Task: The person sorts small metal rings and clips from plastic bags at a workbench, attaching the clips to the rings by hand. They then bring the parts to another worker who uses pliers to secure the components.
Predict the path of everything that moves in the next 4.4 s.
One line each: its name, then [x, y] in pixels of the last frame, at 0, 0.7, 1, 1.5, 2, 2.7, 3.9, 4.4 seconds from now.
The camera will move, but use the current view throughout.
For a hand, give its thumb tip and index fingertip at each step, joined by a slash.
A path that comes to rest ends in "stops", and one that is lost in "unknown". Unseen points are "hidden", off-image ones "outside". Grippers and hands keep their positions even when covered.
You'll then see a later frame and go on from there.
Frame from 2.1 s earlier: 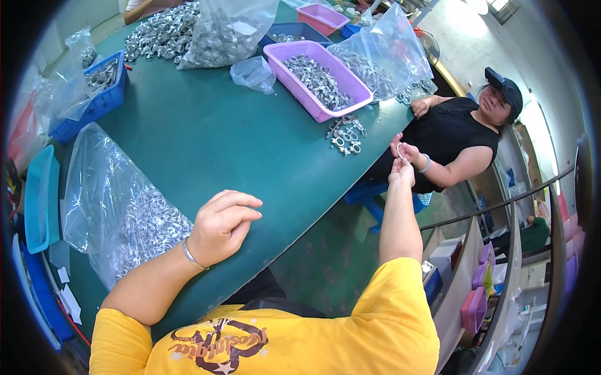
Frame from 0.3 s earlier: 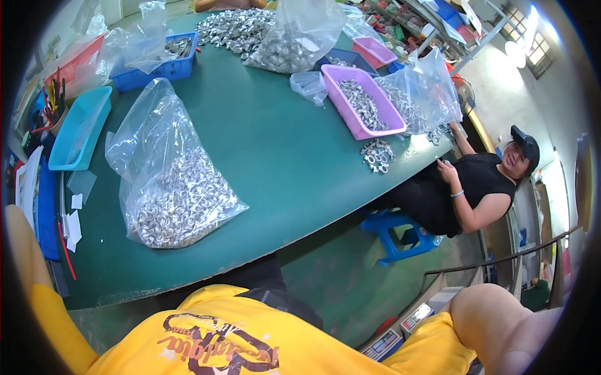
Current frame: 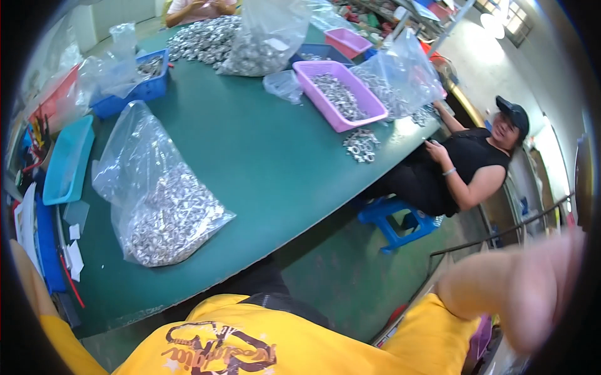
left hand: [194, 201]/[194, 194] [194, 196]/[195, 189] [191, 191]/[191, 182] [128, 194]/[130, 176] [92, 169]/[89, 131] [191, 176]/[188, 165] [173, 157]/[176, 155] [175, 158]/[177, 156]

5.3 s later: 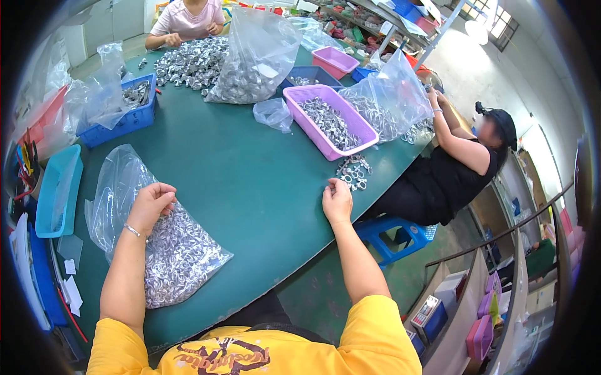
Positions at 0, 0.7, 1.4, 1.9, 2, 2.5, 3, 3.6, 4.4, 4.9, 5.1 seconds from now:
open silver metal ring: hidden hidden hidden hidden hidden [295, 214] [296, 219] [288, 229] [270, 238] [280, 247] [280, 249]
left hand: [172, 194]/[174, 192] [170, 192]/[173, 192] [175, 191]/[178, 189] [173, 192]/[176, 191] [173, 192]/[176, 191] [194, 195]/[196, 190] [261, 243]/[262, 236] [259, 228]/[262, 230] [258, 229]/[261, 233] [261, 249]/[272, 240] [260, 250]/[272, 241]
right hand: [329, 187]/[330, 182] [345, 185]/[348, 179] [407, 200]/[409, 195] [342, 219]/[347, 208] [336, 225]/[340, 212] [313, 230]/[317, 217] [309, 218]/[312, 210] [287, 229]/[286, 222] [283, 255]/[282, 242] [300, 252]/[294, 246] [299, 254]/[293, 248]

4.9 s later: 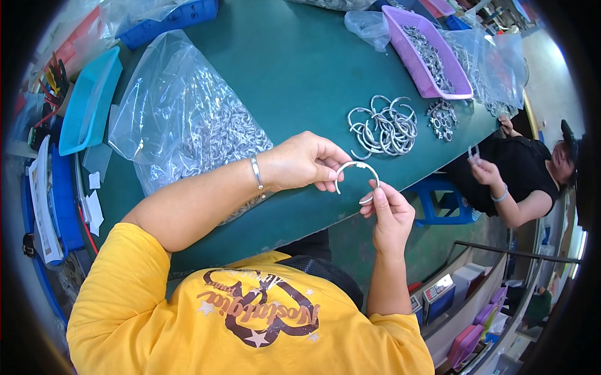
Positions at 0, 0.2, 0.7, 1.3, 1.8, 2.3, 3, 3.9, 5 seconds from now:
open silver metal ring: [357, 178] [356, 180] [355, 180] [355, 179] [354, 180] [357, 180] [358, 182] [368, 178] [329, 194]
left hand: [337, 175]/[350, 167] [335, 176]/[351, 168] [333, 174]/[350, 167] [335, 171]/[350, 166] [335, 173]/[350, 168] [339, 175]/[349, 170] [341, 172]/[351, 171] [343, 170]/[345, 167] [322, 174]/[323, 167]
right hand: [378, 190]/[371, 181] [376, 193]/[370, 183] [372, 198]/[371, 186] [369, 199]/[370, 189] [369, 200]/[370, 189] [383, 191]/[371, 185] [381, 192]/[373, 185] [378, 196]/[389, 191] [390, 159]/[393, 151]

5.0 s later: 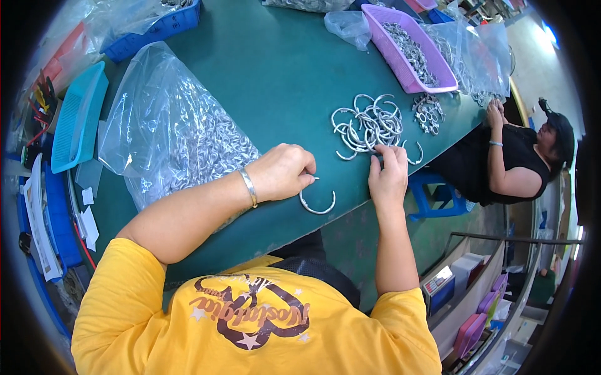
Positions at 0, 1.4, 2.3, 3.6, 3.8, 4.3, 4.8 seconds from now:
open silver metal ring: [317, 196] [315, 197] [315, 197] [315, 197] [315, 195] [335, 190] [347, 178]
open silver metal ring: [377, 142] [375, 141] [345, 178] [340, 184] [337, 147] [334, 166] [345, 166]
left hand: [309, 177]/[310, 170] [322, 154]/[325, 159] [326, 170]/[331, 167] [327, 171]/[329, 172] [324, 151]/[324, 152] [328, 173]/[326, 172] [328, 166]/[331, 171]
right hand: [377, 157]/[379, 149] [392, 137]/[395, 131] [368, 182]/[364, 172] [363, 188]/[358, 181] [341, 205]/[341, 195] [357, 189]/[355, 187] [370, 175]/[364, 170]

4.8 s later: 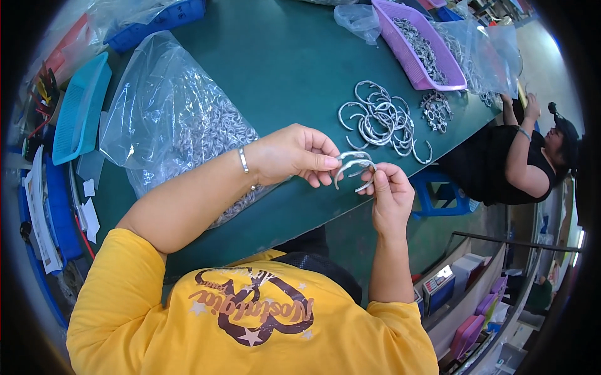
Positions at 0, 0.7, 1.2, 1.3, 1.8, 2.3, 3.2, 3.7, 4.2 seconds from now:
open silver metal ring: [355, 173] [356, 176] [355, 173] [351, 168] [340, 132] [342, 121] [337, 132] [343, 136] [347, 136]
open silver metal ring: [353, 161] [351, 164] [355, 164] [352, 160] [333, 122] [332, 113] [335, 129] [341, 129] [344, 128]
open silver metal ring: hidden hidden hidden hidden hidden [398, 108] [350, 134] [350, 160] [352, 162]
left hand: [336, 160]/[338, 165] [334, 158]/[338, 164] [334, 156]/[340, 160] [333, 154]/[338, 157] [326, 129]/[331, 132] [328, 121]/[332, 125] [329, 135]/[335, 137] [332, 138]/[332, 145] [333, 139]/[338, 145]
right hand: [378, 171]/[372, 166] [377, 177]/[378, 171] [375, 177]/[378, 172] [372, 175]/[375, 170] [384, 146]/[389, 139] [405, 110]/[409, 108] [362, 140]/[363, 130] [379, 160]/[370, 159] [377, 166]/[374, 160]

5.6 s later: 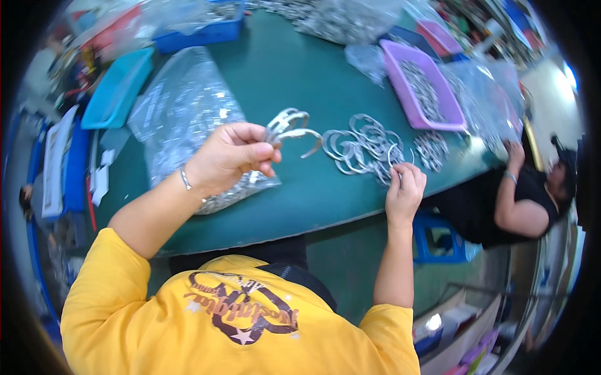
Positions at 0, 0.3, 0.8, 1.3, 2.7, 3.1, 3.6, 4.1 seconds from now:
open silver metal ring: [291, 124] [213, 159] [182, 168] [169, 160] [131, 203] [135, 205] [131, 200] [180, 355]
open silver metal ring: [284, 120] [205, 158] [175, 167] [168, 171] [127, 206] [133, 206] [129, 201] [179, 355]
open silver metal ring: [300, 143] [228, 171] [196, 174] [173, 150] [138, 203] [139, 204] [133, 199] [182, 355]
left hand: [270, 149]/[273, 149] [203, 185]/[211, 180] [176, 189]/[184, 184] [150, 172]/[156, 168] [146, 221]/[142, 223] [152, 218]/[147, 218] [147, 213]/[145, 213] [182, 354]/[185, 355]
right hand: [396, 172]/[398, 170] [350, 158]/[350, 151] [304, 174]/[300, 169] [305, 174]/[301, 169] [305, 180]/[301, 176] [281, 187]/[278, 172] [78, 217]/[67, 224] [101, 294]/[98, 295]

